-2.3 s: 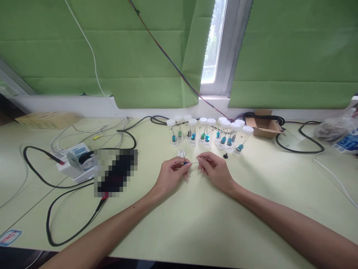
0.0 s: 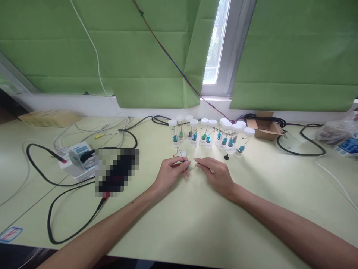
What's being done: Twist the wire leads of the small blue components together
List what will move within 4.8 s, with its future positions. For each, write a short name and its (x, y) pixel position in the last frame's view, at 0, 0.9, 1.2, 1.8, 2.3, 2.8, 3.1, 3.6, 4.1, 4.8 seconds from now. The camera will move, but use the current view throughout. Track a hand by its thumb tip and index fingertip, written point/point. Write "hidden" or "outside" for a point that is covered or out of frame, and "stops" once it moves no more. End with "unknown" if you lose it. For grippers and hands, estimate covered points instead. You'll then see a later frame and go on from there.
left hand: (191, 162)/(191, 165) (193, 163)/(193, 169) (191, 162)/(192, 165) (192, 164)/(192, 166) (193, 165)/(192, 166) (193, 164)/(192, 168) (191, 162)/(191, 165) (192, 163)/(193, 164) (194, 166)/(195, 169) (192, 164)/(193, 172)
right hand: (200, 165)/(194, 162) (202, 163)/(197, 165) (203, 163)/(195, 158) (203, 162)/(198, 160) (202, 162)/(200, 168) (202, 163)/(197, 165) (201, 165)/(195, 162) (200, 166)/(194, 164) (201, 164)/(199, 171) (202, 161)/(201, 169)

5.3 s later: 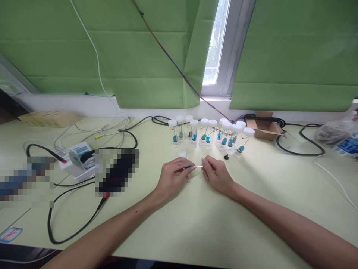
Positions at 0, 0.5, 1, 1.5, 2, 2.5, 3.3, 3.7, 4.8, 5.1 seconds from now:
left hand: (195, 168)/(197, 170) (191, 162)/(192, 169) (192, 164)/(192, 169) (193, 164)/(193, 169) (190, 162)/(191, 165) (193, 163)/(193, 167) (193, 165)/(194, 171) (194, 165)/(195, 171) (192, 163)/(192, 167) (192, 164)/(192, 168)
right hand: (202, 160)/(207, 172) (200, 164)/(198, 157) (202, 163)/(200, 163) (201, 163)/(204, 174) (200, 166)/(196, 161) (199, 168)/(195, 167) (201, 163)/(201, 171) (202, 160)/(206, 172) (201, 162)/(200, 164) (200, 162)/(204, 172)

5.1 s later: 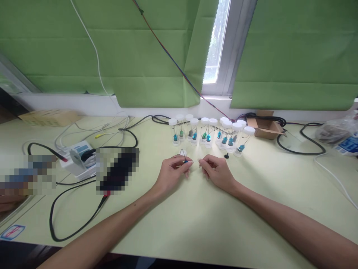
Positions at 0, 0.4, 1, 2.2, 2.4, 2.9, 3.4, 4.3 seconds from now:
right hand: (200, 160)/(204, 171) (199, 162)/(204, 173) (199, 161)/(204, 173) (199, 167)/(202, 173) (200, 168)/(202, 173) (206, 159)/(209, 161) (223, 155)/(227, 153) (216, 158)/(219, 159)

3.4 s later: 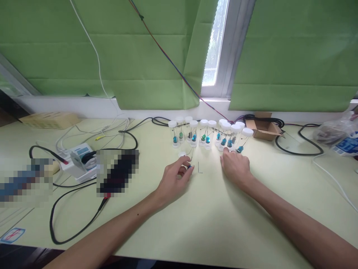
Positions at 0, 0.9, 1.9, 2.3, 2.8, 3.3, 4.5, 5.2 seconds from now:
small black knob: hidden hidden (203, 165) (204, 165) (195, 170) (197, 170) hidden (197, 168)
right hand: (223, 157)/(226, 155) (215, 160)/(218, 160) (205, 165)/(205, 165) (205, 165)/(204, 165) (196, 171)/(195, 173) (196, 172)/(196, 175) (199, 168)/(200, 171) (198, 169)/(198, 170)

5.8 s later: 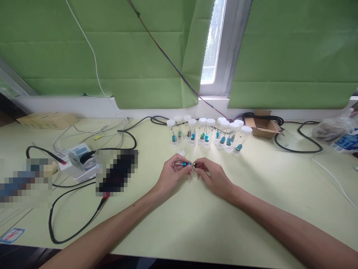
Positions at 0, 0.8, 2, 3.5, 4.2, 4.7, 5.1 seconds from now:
left hand: (194, 166)/(189, 165) (192, 161)/(191, 167) (194, 165)/(194, 167) (194, 166)/(194, 165) (196, 168)/(196, 168) stops
right hand: (198, 169)/(194, 167) (197, 168)/(194, 167) (196, 167)/(194, 166) (197, 168)/(195, 168) (198, 164)/(201, 177) (198, 167)/(198, 172) (199, 164)/(202, 178)

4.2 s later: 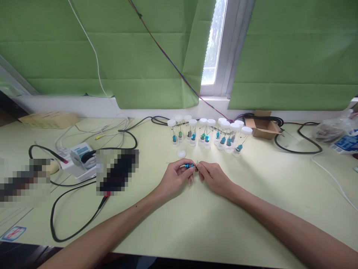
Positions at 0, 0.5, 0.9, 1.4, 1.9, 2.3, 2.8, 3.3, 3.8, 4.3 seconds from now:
right hand: (199, 164)/(201, 177) (198, 167)/(198, 172) (199, 164)/(203, 178) (198, 168)/(195, 166) (199, 165)/(202, 176) (197, 169)/(195, 165) (198, 166)/(200, 175) (197, 169)/(194, 167) stops

